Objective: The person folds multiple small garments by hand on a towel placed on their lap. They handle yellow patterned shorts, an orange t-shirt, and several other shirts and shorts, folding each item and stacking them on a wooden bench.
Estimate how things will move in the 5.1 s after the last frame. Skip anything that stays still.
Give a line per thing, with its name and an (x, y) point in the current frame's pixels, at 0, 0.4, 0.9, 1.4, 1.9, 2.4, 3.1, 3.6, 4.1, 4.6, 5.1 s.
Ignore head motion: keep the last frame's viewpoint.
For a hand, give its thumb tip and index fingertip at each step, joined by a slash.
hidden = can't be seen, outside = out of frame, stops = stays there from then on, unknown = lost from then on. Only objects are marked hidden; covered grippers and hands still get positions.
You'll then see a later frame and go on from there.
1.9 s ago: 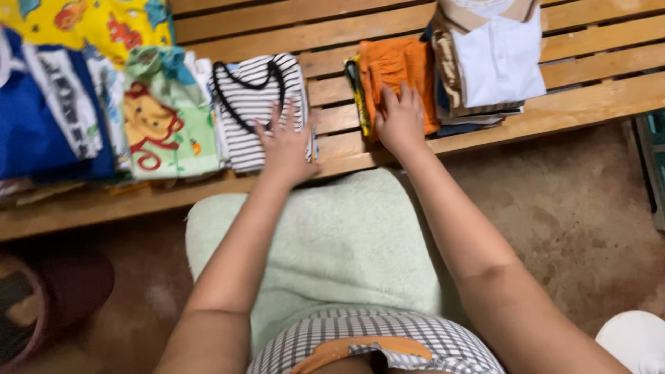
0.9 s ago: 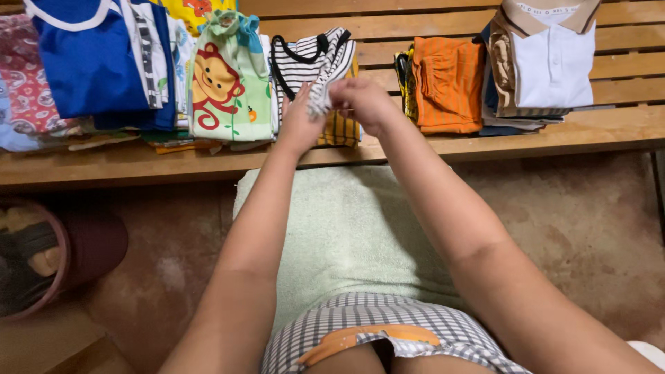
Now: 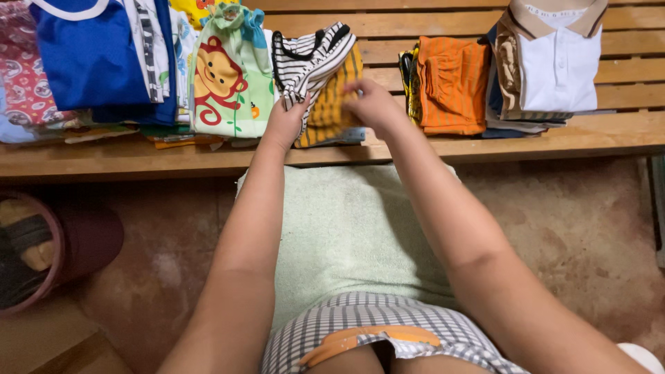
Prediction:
black-and-white striped tank top: (312, 64) (355, 75) (384, 104) (445, 112) (466, 86) (471, 76) (378, 80) (390, 88) stops
orange striped shorts: (453, 85) (453, 85) (453, 85) (453, 85) (453, 85) (453, 85) (453, 85) (446, 91) (451, 68) (457, 81) (438, 57)
orange tank top with black trim: hidden hidden hidden hidden hidden hidden hidden hidden hidden (473, 67) (451, 45)
yellow cartoon-print shorts: hidden hidden hidden hidden hidden hidden hidden hidden hidden (438, 132) (439, 112)
left hand: (307, 97)/(307, 95) (377, 129)/(372, 79) (386, 117)/(350, 74) (417, 135)/(398, 76) (440, 119)/(427, 72) (452, 107)/(432, 66) (344, 109)/(315, 61) (390, 121)/(394, 70) (456, 128)/(444, 82) (442, 85)/(441, 85) (415, 70)/(409, 65)
right hand: (347, 102)/(347, 85) (385, 83)/(361, 69) (406, 73)/(366, 62) (479, 88)/(446, 80) (461, 104)/(478, 69) (456, 111)/(479, 84) (364, 133)/(345, 105) (458, 100)/(479, 86) (450, 92)/(458, 89) (460, 113)/(456, 110) (470, 103)/(458, 102)

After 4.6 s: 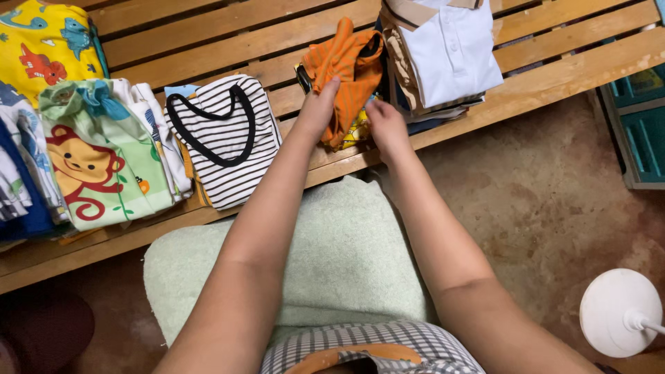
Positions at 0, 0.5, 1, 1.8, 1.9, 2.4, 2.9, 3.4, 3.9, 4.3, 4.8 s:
orange striped shorts: (346, 78) (319, 54) (235, 61) (198, 136) stops
orange tank top with black trim: (368, 50) (340, 29) (256, 23) hidden hidden hidden hidden hidden hidden hidden hidden
yellow cartoon-print shorts: (356, 127) (350, 106) (341, 99) (337, 96) (335, 95) (299, 98) (257, 79) (306, 63) (345, 109) (335, 150) hidden
yellow cartoon-print tank top with black trim: (303, 78) (303, 78) (303, 78) (303, 78) (303, 78) (303, 78) (332, 101) (376, 109) (363, 31) (335, 95) (335, 178)
left hand: (340, 80)/(344, 75) (310, 68)/(305, 61) (224, 55)/(228, 43) (259, 168)/(244, 114) (277, 180)/(241, 118) (289, 92)/(284, 74) (256, 69)/(256, 54) (345, 95)/(330, 61) (320, 101)/(316, 82) (330, 122)/(309, 95) (295, 126)/(299, 118)
right hand: (371, 102)/(369, 97) (377, 89)/(369, 88) (357, 110)/(377, 94) (355, 89)/(351, 82) (347, 85)/(343, 77) (322, 87)/(315, 74) (346, 133)/(333, 110) (407, 109)/(391, 90) (392, 66)/(380, 47) (343, 136)/(342, 103) (310, 119)/(309, 106)

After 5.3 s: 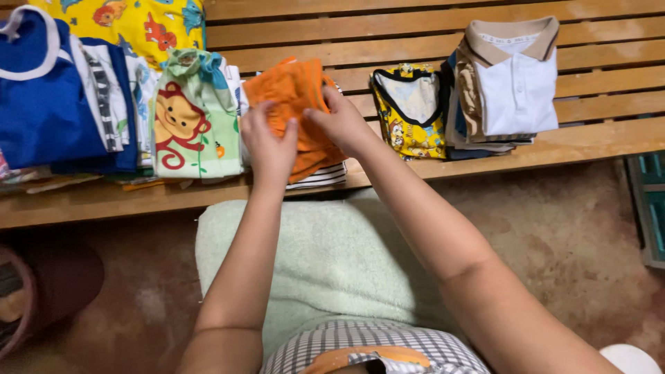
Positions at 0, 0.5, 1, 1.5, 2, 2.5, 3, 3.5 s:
orange striped shorts: (294, 112) (410, 74) (405, 104) (392, 111) (392, 111) (392, 111) (392, 111) hidden
orange tank top with black trim: hidden (296, 120) (296, 120) (298, 117) (339, 140) (402, 96) (388, 114) (385, 117)
left hand: (293, 119)/(273, 101) (381, 101)/(343, 64) (389, 134)/(366, 98) (337, 169)/(329, 124) (350, 173)/(358, 148) (418, 150)/(420, 116) (382, 134)/(372, 108) (367, 121)/(362, 100)
right hand: (306, 111)/(306, 96) (433, 79)/(429, 52) (390, 139)/(401, 115) (359, 135)/(367, 129) (371, 125)/(340, 131) (417, 110)/(405, 97) (402, 115)/(403, 104) (406, 103)/(414, 90)

